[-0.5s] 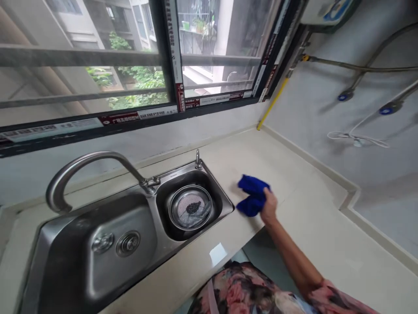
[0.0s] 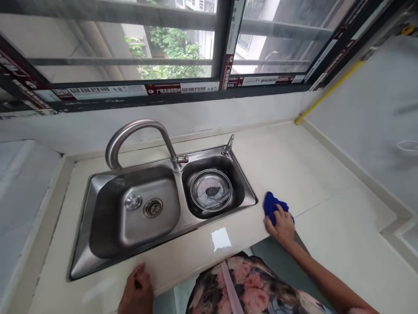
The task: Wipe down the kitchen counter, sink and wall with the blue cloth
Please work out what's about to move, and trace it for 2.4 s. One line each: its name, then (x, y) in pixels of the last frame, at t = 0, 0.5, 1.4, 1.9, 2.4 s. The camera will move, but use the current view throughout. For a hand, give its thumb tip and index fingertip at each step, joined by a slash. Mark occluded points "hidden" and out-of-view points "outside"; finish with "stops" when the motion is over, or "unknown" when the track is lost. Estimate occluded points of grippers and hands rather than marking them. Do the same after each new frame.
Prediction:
blue cloth: (274, 208) (202, 236) (176, 220) (171, 195) (170, 209)
left hand: (138, 272)/(139, 265) (141, 275)/(143, 265) (138, 281)/(143, 269) unknown
right hand: (268, 216)/(271, 216) (200, 266)/(200, 250) (179, 226)/(181, 221) (174, 200)/(175, 198) (171, 190)/(168, 199)

